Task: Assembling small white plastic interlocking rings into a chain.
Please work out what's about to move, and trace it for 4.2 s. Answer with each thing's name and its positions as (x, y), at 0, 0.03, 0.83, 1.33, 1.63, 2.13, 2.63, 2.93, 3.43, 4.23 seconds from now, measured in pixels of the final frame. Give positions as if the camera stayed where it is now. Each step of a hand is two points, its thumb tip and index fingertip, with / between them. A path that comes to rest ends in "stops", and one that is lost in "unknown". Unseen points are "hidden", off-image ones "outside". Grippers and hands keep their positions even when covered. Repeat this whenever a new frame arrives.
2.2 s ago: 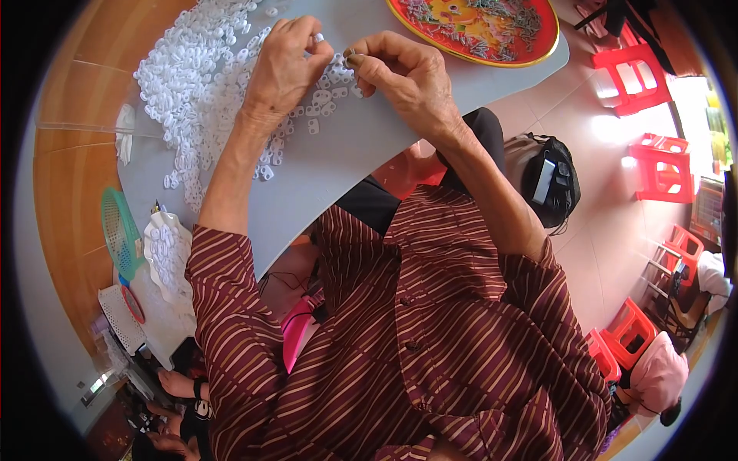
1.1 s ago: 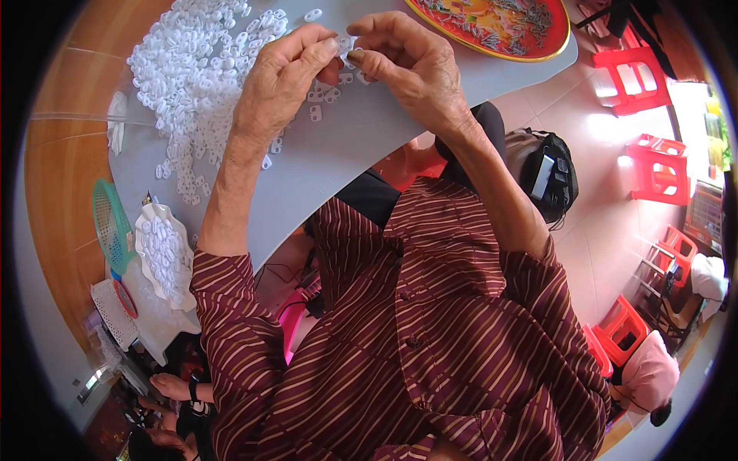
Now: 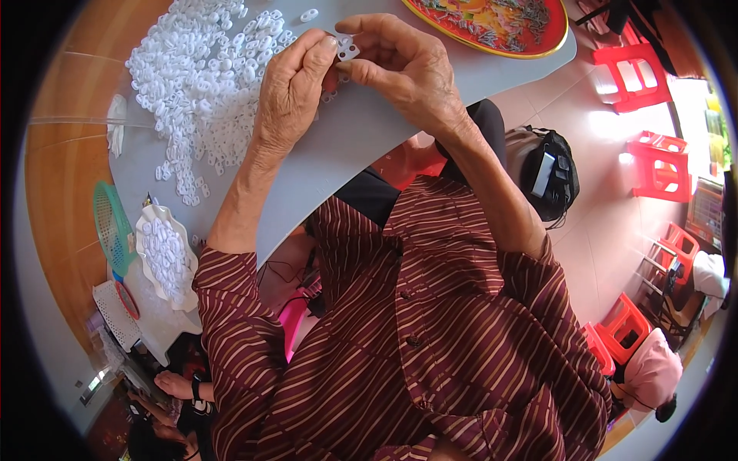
small white plastic ring link: (347, 48) (348, 48) (348, 48) (348, 52) (346, 59) (348, 63) (355, 61) (349, 58) (349, 58) hidden
left hand: (331, 38)/(336, 47) (330, 38)/(336, 47) (329, 43)/(333, 51) (333, 47)/(334, 53) (329, 50)/(334, 47) (331, 53)/(339, 52) (334, 52)/(344, 59) (331, 48)/(339, 63) (337, 51)/(339, 62) (246, 43)/(275, 58)
right hand: (347, 63)/(345, 30) (346, 64)/(344, 32) (346, 66)/(343, 38) (344, 70)/(344, 42) (341, 78)/(345, 50) (339, 78)/(356, 58) (343, 75)/(361, 59) (347, 72)/(348, 48) (358, 55)/(350, 48) outside

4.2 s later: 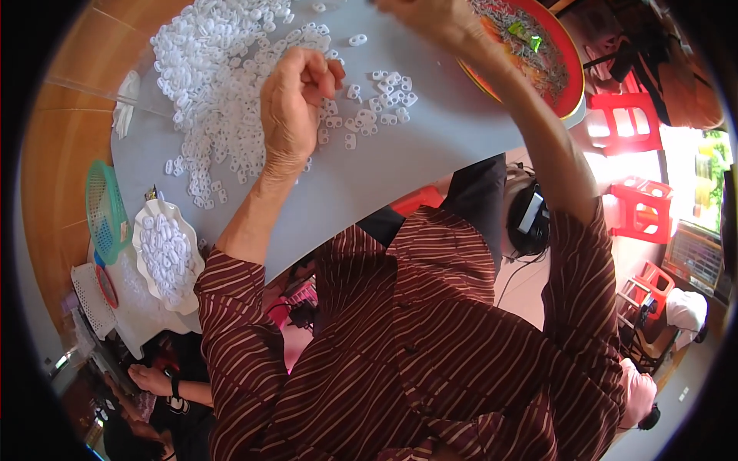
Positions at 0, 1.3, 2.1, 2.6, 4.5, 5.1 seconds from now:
small white plastic ring link: hidden (377, 72) (371, 93) (371, 98) (390, 91) (395, 95)
left hand: (296, 53)/(321, 76) (369, 70)/(373, 82) (361, 92)/(372, 101) (364, 99)/(372, 106) (388, 98)/(387, 103) (392, 104)/(390, 106)
right hand: outside (410, 82)/(402, 68) (505, 41)/(502, 34) (497, 57)/(510, 50) (409, 87)/(405, 68) (411, 89)/(404, 87)

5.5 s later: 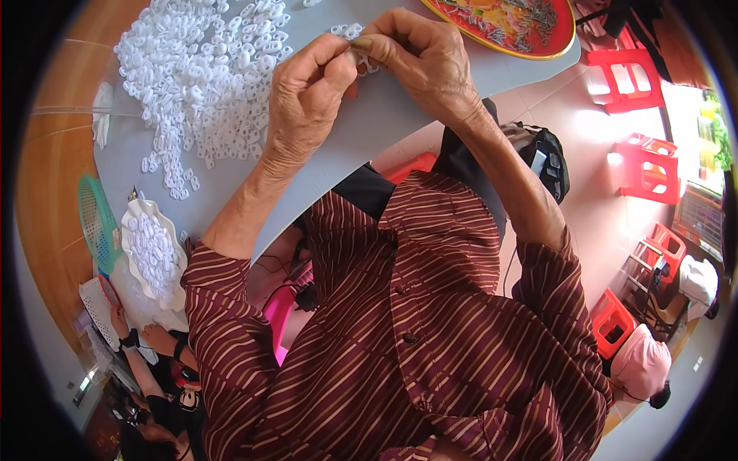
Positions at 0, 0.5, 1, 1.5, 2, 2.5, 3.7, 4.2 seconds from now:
left hand: (352, 57)/(355, 64) (347, 57)/(348, 69) (344, 52)/(353, 67) (345, 53)/(352, 64) (359, 59)/(354, 64) (362, 60)/(370, 67) (364, 58)/(367, 64) (356, 53)/(362, 61)
right hand: (359, 43)/(364, 42) (368, 45)/(361, 42) (358, 58)/(354, 35) (367, 46)/(360, 42) (370, 38)/(370, 44) (366, 43)/(367, 47) (367, 44)/(370, 42) (374, 36)/(365, 45)

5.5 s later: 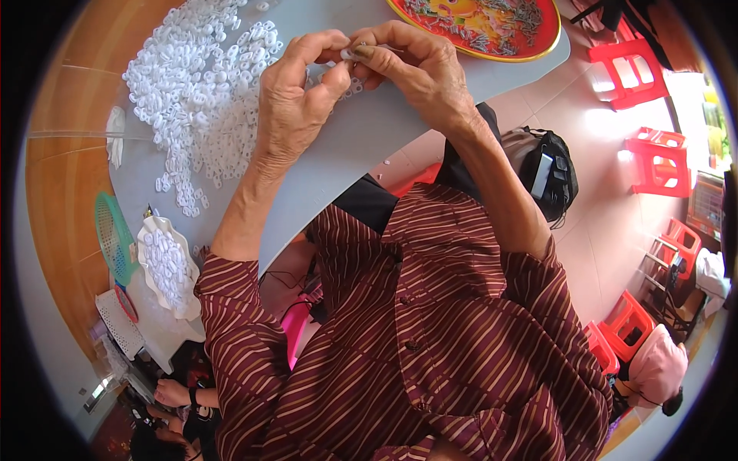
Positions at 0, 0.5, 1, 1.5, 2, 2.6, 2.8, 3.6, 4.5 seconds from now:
small white plastic ring link: (347, 54) (343, 53) (340, 51) (338, 53) (345, 59) (347, 55) (347, 55) (348, 58) (346, 70)
left hand: (339, 69)/(339, 41) (341, 59)/(345, 65) (327, 47)/(342, 69) (322, 46)/(336, 64) (338, 57)/(344, 67) (336, 51)/(347, 68) (332, 50)/(344, 67) (337, 59)/(339, 78) (329, 58)/(331, 70)
right hand: (362, 53)/(354, 51) (369, 49)/(363, 46) (354, 65)/(354, 61) (357, 64)/(353, 53) (359, 63)/(355, 53) (361, 61)/(356, 39) (364, 64)/(359, 38) (363, 70)/(363, 42) (345, 88)/(346, 56)

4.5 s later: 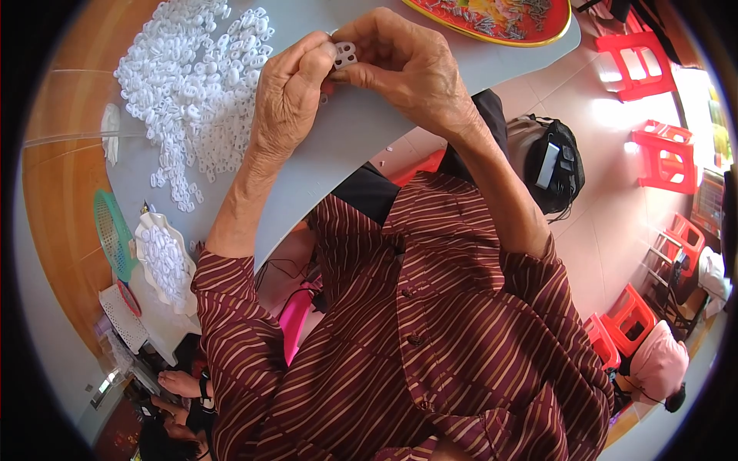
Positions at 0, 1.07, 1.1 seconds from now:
left hand: (326, 42)/(329, 55) (338, 51)/(343, 56) (338, 52)/(342, 56)
right hand: (343, 74)/(344, 40) (350, 71)/(354, 51) (350, 71)/(353, 51)

